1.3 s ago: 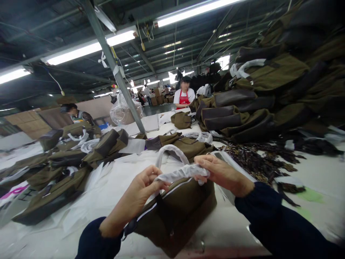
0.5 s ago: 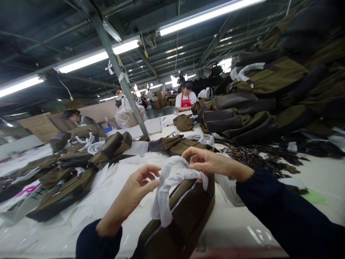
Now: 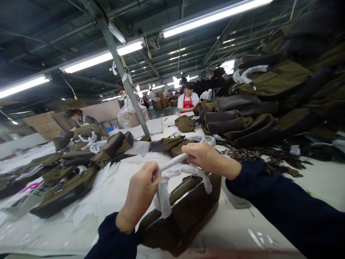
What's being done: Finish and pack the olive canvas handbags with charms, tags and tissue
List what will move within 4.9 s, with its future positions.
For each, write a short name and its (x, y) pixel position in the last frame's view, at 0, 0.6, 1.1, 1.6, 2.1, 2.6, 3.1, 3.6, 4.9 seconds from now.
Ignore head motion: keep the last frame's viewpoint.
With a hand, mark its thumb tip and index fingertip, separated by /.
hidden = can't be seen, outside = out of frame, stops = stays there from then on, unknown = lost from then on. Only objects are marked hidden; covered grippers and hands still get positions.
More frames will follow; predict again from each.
olive canvas handbag with wrapped handles: (182, 210) (184, 207) (185, 204) (183, 201) (163, 201) (162, 195) (155, 198) (168, 197) (170, 202)
thin white tie strip: hidden hidden hidden hidden (206, 170) (205, 171) (203, 170) (210, 175) (166, 154)
left hand: (160, 176)/(158, 178) (166, 165)/(168, 159) (168, 182)/(170, 177) (174, 160)/(168, 164) (149, 158)/(143, 169) (146, 160)/(138, 173) (140, 162)/(139, 172) (162, 156)/(161, 165) (159, 147)/(156, 153)
right hand: (189, 159)/(189, 161) (180, 169)/(183, 169) (185, 159)/(185, 159) (181, 157)/(181, 150) (233, 185)/(233, 188) (190, 174)/(191, 172) (182, 167)/(184, 166) (191, 174)/(192, 175) (167, 157)/(164, 160)

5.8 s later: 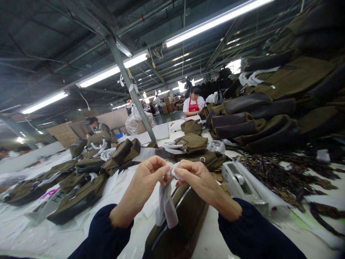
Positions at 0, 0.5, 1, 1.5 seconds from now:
olive canvas handbag with wrapped handles: (179, 223) (177, 228) (178, 229) (175, 237)
thin white tie strip: (172, 170) (169, 170) (165, 166) (169, 171)
left hand: (173, 166)/(169, 171) (169, 166)/(168, 168) (160, 159)/(151, 159) (173, 175)/(167, 161)

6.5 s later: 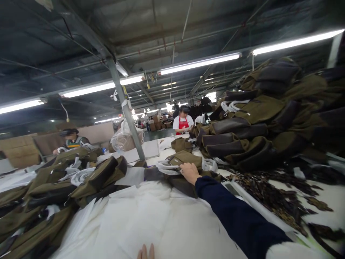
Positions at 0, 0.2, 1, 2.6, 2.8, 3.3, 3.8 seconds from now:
olive canvas handbag with wrapped handles: (183, 163) (184, 170) outside outside outside outside outside
right hand: (181, 170)/(182, 168) (183, 154)/(184, 156) (238, 231)/(231, 226) outside (209, 253)/(208, 246) outside outside

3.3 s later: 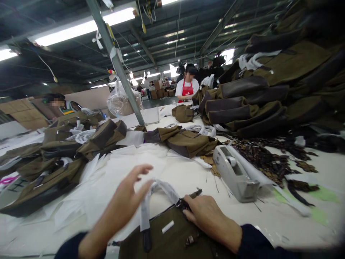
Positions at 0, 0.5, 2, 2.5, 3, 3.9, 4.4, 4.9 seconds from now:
olive canvas handbag with wrapped handles: (170, 237) (171, 226) (180, 211) (182, 212) (181, 213) (185, 207) stops
leopard-print bag charm: hidden hidden (198, 206) (204, 196) (203, 198) (197, 203) (192, 205) (193, 205)
right hand: (188, 210)/(188, 206) (197, 204)/(196, 205) (203, 215)/(196, 199) (209, 195)/(207, 201) (208, 200)/(204, 198) (206, 210)/(202, 206) (199, 220)/(192, 213) (268, 212)/(263, 210)

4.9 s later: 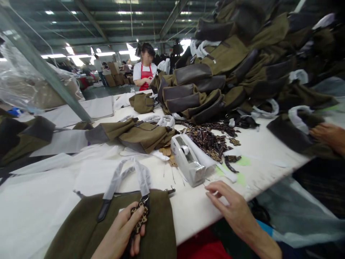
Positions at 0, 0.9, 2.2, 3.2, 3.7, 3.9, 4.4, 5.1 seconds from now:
leopard-print bag charm: (141, 216) (140, 216) (137, 220) (135, 233) stops
thin tag fastener string: hidden (233, 197) (221, 213) (157, 222) (156, 218) (155, 216) (152, 222) (151, 220)
left hand: (146, 206)/(145, 218) (146, 209)/(146, 226) (144, 211)/(142, 219) (142, 223)/(141, 232) (143, 222)/(140, 224) (143, 222)/(140, 225) (140, 221)/(140, 222) (142, 222)/(138, 219)
right hand: (210, 195)/(207, 193) (237, 197)/(238, 200) (217, 212)/(223, 218) (166, 224)/(168, 228) (166, 220)/(169, 225) (163, 218)/(167, 223) (157, 224)/(158, 226) (156, 221)/(162, 228)

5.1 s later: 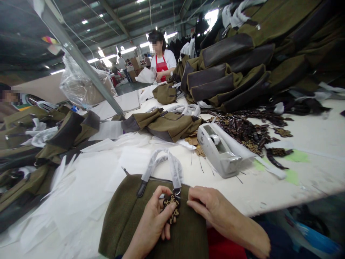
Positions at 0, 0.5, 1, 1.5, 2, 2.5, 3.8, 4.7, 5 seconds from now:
leopard-print bag charm: (171, 209) (171, 208) (171, 208) (171, 207) (175, 206) (177, 205) (187, 210) (179, 203) (179, 201)
thin tag fastener string: (184, 201) (182, 199) (182, 199) (180, 198) (176, 194) hidden (176, 194) hidden hidden
left hand: (176, 200)/(171, 197) (176, 200)/(173, 197) (175, 199)/(173, 194) (174, 199)/(173, 195) (170, 191)/(172, 196) (174, 192)/(171, 195) (172, 196)/(171, 195) (173, 197)/(175, 194) (172, 193)/(176, 193)
right hand: (189, 202)/(194, 209) (187, 201)/(188, 206) (188, 202)/(190, 207) (187, 201)/(188, 207) (182, 195)/(179, 197) (184, 190)/(180, 195) (181, 196)/(184, 203) (184, 188)/(179, 191) (182, 185)/(177, 189)

